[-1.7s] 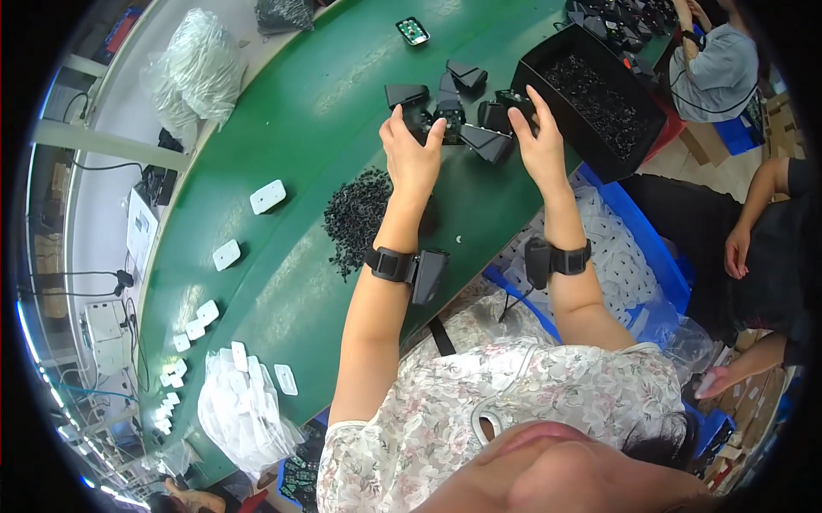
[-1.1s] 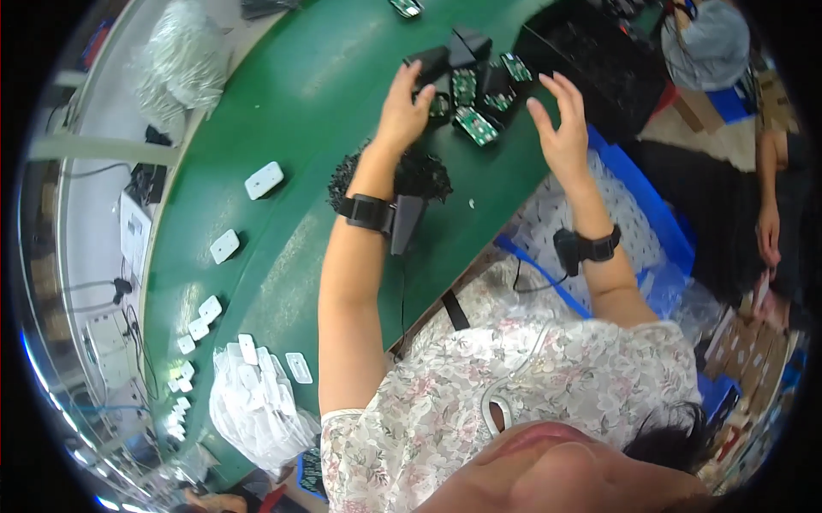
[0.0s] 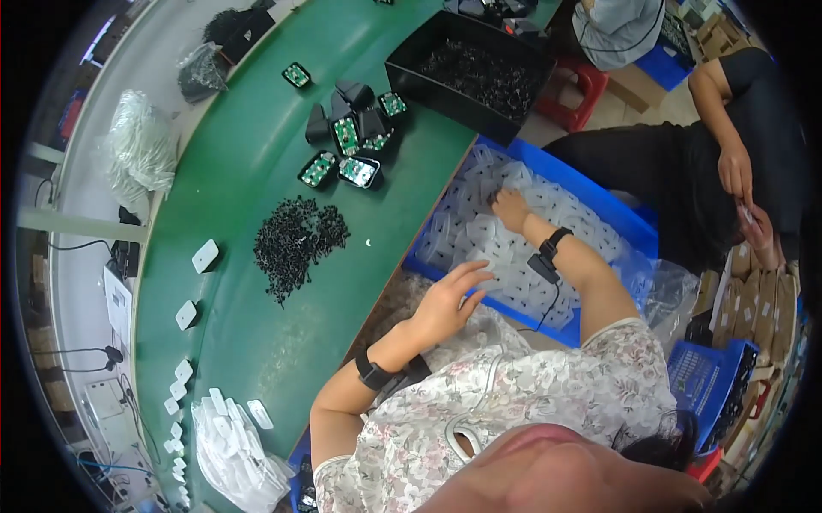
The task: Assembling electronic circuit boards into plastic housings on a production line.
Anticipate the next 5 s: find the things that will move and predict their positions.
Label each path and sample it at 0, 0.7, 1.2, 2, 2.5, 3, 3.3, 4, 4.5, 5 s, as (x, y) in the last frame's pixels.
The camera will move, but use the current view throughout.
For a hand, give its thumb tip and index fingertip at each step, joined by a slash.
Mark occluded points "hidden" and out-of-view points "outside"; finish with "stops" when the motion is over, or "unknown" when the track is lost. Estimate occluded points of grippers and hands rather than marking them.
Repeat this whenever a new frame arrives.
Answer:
translucent white plastic cover: hidden hidden hidden (468, 262) (474, 278) (439, 319) (334, 343) (291, 356) (307, 371) (305, 363)
translucent white plastic cover: hidden hidden hidden hidden hidden hidden (530, 206) (320, 345) (332, 354) (332, 354)
black housing with circuit board: (317, 168) (317, 168) (317, 168) (317, 168) (317, 168) (317, 168) (317, 168) (317, 168) (317, 168) (377, 150)
left hand: (482, 294)/(491, 274) (458, 299)/(463, 280) (468, 282)/(470, 267) (457, 245)/(466, 241) (463, 258)/(471, 252) (423, 301)/(432, 290) (307, 337)/(307, 324) (270, 368)/(258, 355) (291, 387)/(287, 350) (295, 388)/(274, 364)
right hand: (504, 213)/(497, 205) (509, 220)/(497, 204) (513, 215)/(506, 192) (494, 232)/(498, 220) (514, 209)/(547, 199) (510, 195)/(540, 191) (527, 210)/(533, 196) (340, 341)/(302, 326) (369, 36)/(358, 33) (395, 158)/(360, 147)

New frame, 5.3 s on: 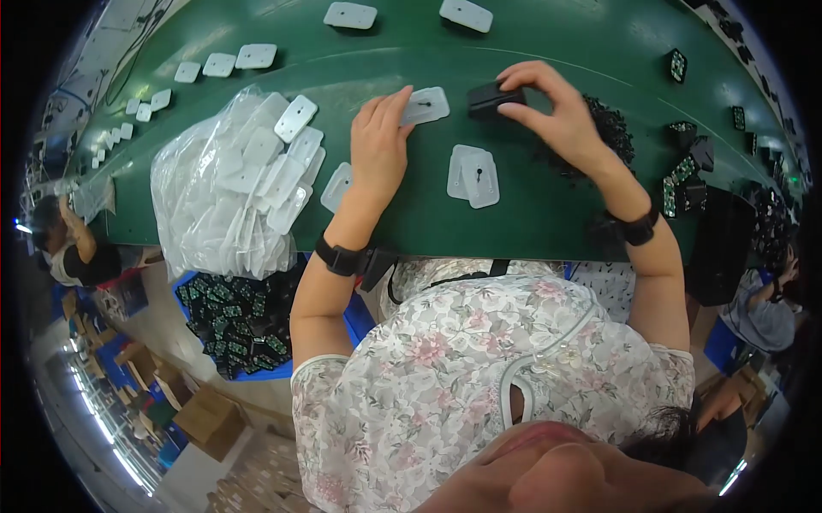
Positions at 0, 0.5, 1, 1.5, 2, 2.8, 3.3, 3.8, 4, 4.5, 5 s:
translucent white plastic cover: (424, 105) (401, 115) (421, 100) (445, 84) (539, 25) (421, 29) stops
translucent white plastic cover: (480, 178) (480, 178) (480, 178) (480, 178) (480, 178) (480, 178) (470, 179) (458, 123) (447, 110) (498, 79) (547, 52)
black housing with circuit board: (496, 100) (427, 103) (421, 112) (434, 79) (531, 18) (545, 15) stops
black housing with circuit board: (676, 64) (676, 64) (676, 64) (676, 64) (676, 64) (668, 67) (582, 44) (517, 105) (479, 86) (451, 114) (465, 97)
left hand: (405, 127)/(408, 89) (396, 126)/(405, 85) (404, 140)/(417, 102) (436, 90)/(432, 86) (488, 150)/(487, 112) (467, 229)/(462, 188) (486, 214)/(476, 160) (448, 156)/(447, 107) (429, 123)/(432, 78) (409, 131)/(441, 97) (447, 114)/(441, 86)
right hand: (517, 110)/(514, 84) (460, 110)/(436, 81) (456, 119)/(428, 95) (461, 74)/(449, 48) (532, 23)/(522, 1) (642, 16)/(662, 17) (591, 41)/(586, 25) (524, 106)/(520, 80) (499, 92)/(490, 64) (467, 115)/(448, 94) (472, 78)/(463, 60)

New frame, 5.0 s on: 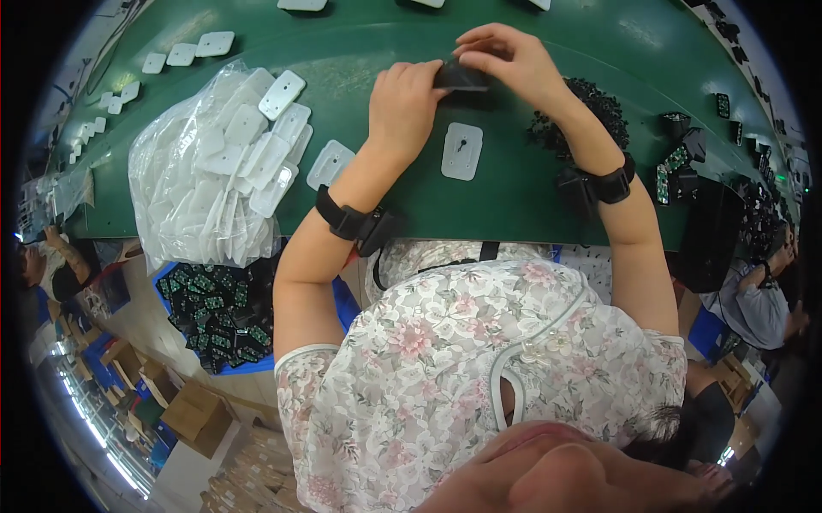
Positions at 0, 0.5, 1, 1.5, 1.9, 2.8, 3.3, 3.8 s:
translucent white plastic cover: (550, 38) (595, 23) (611, 20) (591, 16) stops
translucent white plastic cover: (461, 150) (461, 150) (457, 157) (430, 145) (431, 133) (423, 119) hidden hidden
black housing with circuit board: (462, 77) (586, 9) (603, 26) (580, 21) stops
black housing with circuit board: (674, 124) (674, 124) (674, 124) (669, 121) (645, 97) (449, 112) (442, 123) (445, 120)
left hand: (442, 94)/(437, 65) (480, 143)/(452, 85) (449, 170)/(449, 118) (417, 158)/(414, 118) (423, 149)/(420, 115) (405, 133)/(409, 93) (400, 148)/(430, 115) (426, 150)/(427, 113)
right hand: (472, 58)/(462, 40) (596, 18)/outside (607, 5)/(604, 2) (665, 94)/(679, 108) (634, 93)/(646, 78) (481, 119)/(455, 92) (472, 132)/(441, 113) (471, 123)/(438, 108)

